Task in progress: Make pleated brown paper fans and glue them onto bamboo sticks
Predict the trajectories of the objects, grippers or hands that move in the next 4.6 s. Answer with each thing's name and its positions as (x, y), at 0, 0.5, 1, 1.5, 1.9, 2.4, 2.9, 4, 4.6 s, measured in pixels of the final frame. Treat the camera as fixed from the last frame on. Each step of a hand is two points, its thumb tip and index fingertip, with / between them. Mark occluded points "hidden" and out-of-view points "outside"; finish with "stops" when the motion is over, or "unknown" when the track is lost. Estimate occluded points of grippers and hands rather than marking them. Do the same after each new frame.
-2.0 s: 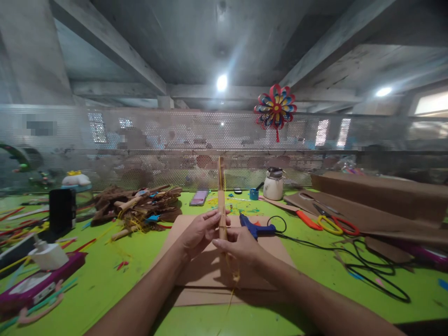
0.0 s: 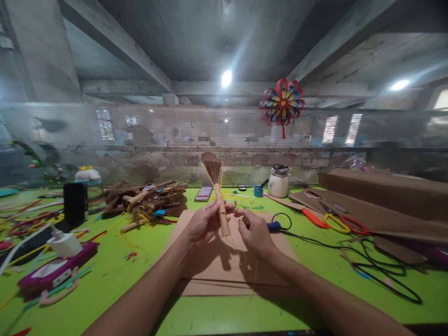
pleated brown paper fan with stick handle and yellow string: (219, 197) (217, 198) (217, 196) (222, 197) (223, 201) (223, 196) (248, 211) (253, 218) (230, 204)
left hand: (220, 204)/(225, 203) (219, 202)/(222, 203) (220, 203)/(224, 204) (227, 208)/(227, 207) (225, 208)/(228, 208) (223, 206)/(227, 207) (245, 227)/(242, 231) (248, 232)/(243, 241) (230, 212)/(234, 219)
right hand: (242, 222)/(235, 218) (238, 227)/(233, 226) (230, 233)/(236, 242) (222, 252)/(224, 259) (214, 272)/(224, 281) (235, 222)/(233, 228) (254, 193)/(252, 197) (269, 184)/(264, 194) (238, 222)/(236, 223)

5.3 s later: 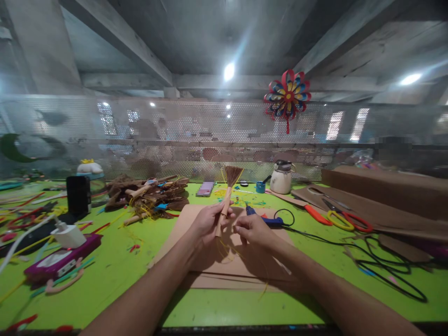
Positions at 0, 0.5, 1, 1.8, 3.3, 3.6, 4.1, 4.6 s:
pleated brown paper fan with stick handle and yellow string: (227, 202) (229, 203) (242, 202) (232, 198) (232, 196) (242, 202) (246, 202) (249, 204)
left hand: (226, 203)/(233, 208) (228, 205)/(234, 212) (239, 210)/(243, 216) (229, 203)/(238, 205) (227, 203)/(232, 207) (235, 206)/(243, 216) (247, 216)/(247, 223) (247, 221)/(250, 222)
right hand: (235, 230)/(240, 240) (240, 233)/(240, 238) (250, 199)/(252, 207) (243, 204)/(234, 212) (245, 216)/(247, 224) (244, 204)/(239, 210) (241, 206)/(241, 212) (252, 192)/(246, 197)

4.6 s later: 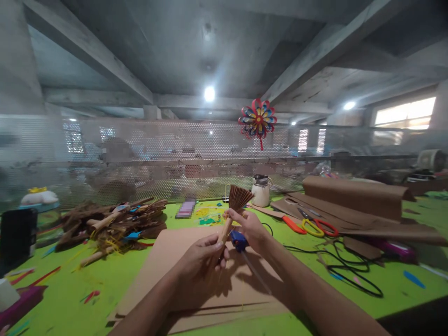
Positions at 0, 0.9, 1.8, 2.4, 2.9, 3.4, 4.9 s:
pleated brown paper fan with stick handle and yellow string: (228, 225) (217, 236) (223, 246) (219, 254) (206, 261) (201, 259) (204, 262)
blue hot glue gun: (239, 240) (239, 240) (239, 240) (239, 240) (239, 240) (236, 240) (225, 241)
left hand: (226, 244)/(230, 244) (222, 230)/(225, 234) (231, 247)/(228, 254) (230, 246)/(232, 244) (218, 252)/(217, 253) (208, 255)/(211, 253) (213, 254)/(217, 257)
right hand: (230, 213)/(226, 218) (225, 221)/(215, 225) (236, 222)/(231, 205) (234, 227)/(228, 224) (236, 230)/(233, 226) (251, 246)/(245, 241) (238, 253)/(242, 262)

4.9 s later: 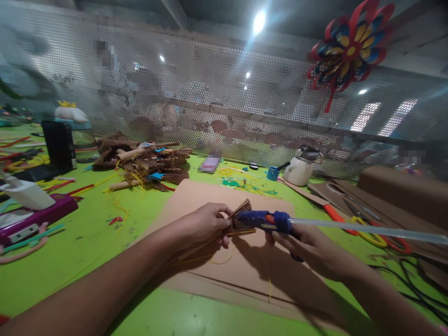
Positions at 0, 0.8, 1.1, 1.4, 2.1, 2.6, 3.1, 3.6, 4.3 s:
blue hot glue gun: (266, 220) (267, 221) (269, 219) (273, 215) (279, 210) (277, 211) (280, 207) stops
right hand: (274, 236)/(274, 244) (274, 235)/(274, 247) (276, 232)/(275, 245) (279, 228)/(277, 240) (284, 222)/(282, 237) (283, 223)/(280, 238) (284, 218)/(283, 234) stops

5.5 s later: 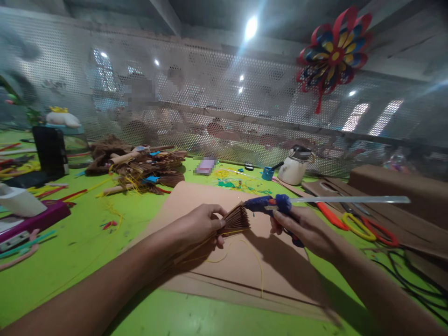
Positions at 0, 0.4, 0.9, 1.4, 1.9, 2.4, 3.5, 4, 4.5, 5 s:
pleated brown paper fan with stick handle and yellow string: (221, 228) (220, 228) (221, 227) (221, 227) (222, 227) (221, 227) (220, 226) (221, 221) (225, 219) (229, 224)
blue hot glue gun: (271, 205) (267, 210) (262, 216) (262, 215) (264, 213) (270, 207) (280, 197) (261, 201) (259, 191) (259, 191)
left hand: (229, 222)/(232, 224) (232, 222)/(233, 226) (233, 223)/(234, 226) (232, 221)/(234, 224) (233, 223)/(233, 224) (230, 223)/(232, 225) (229, 221)/(231, 223) (232, 218)/(235, 218) (234, 223)/(235, 220) (240, 217)/(239, 225)
right hand: (275, 215)/(277, 231) (271, 220)/(274, 237) (267, 226)/(269, 244) (268, 225)/(269, 242) (268, 223)/(271, 241) (274, 216)/(276, 235) (281, 206)/(282, 220) (273, 211)/(266, 200) (242, 197)/(240, 203) (247, 207)/(246, 204)

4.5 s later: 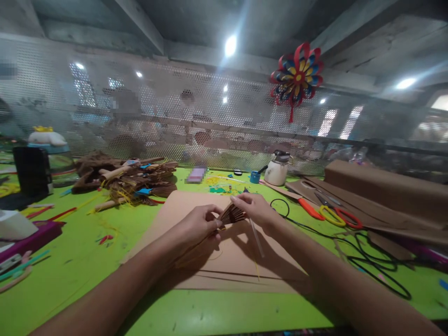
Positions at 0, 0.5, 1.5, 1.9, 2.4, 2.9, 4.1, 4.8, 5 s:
pleated brown paper fan with stick handle and yellow string: (219, 221) (222, 225) (224, 223) (228, 225) (231, 228) (232, 227) (234, 222) stops
left hand: (227, 224)/(228, 221) (231, 217)/(231, 224) (233, 221)/(232, 206) (236, 225)/(231, 233) (243, 228)/(232, 237) (245, 226)/(234, 240) (240, 226)/(236, 235) (238, 228)/(233, 236) (241, 227)/(236, 238)
right hand: (232, 199)/(231, 206) (237, 208)/(237, 206) (243, 212)/(238, 207) (242, 214)/(239, 211) (240, 225)/(237, 221) (240, 226)/(238, 220) (243, 225)/(235, 221) (239, 224)/(231, 218) (240, 225)/(231, 218)

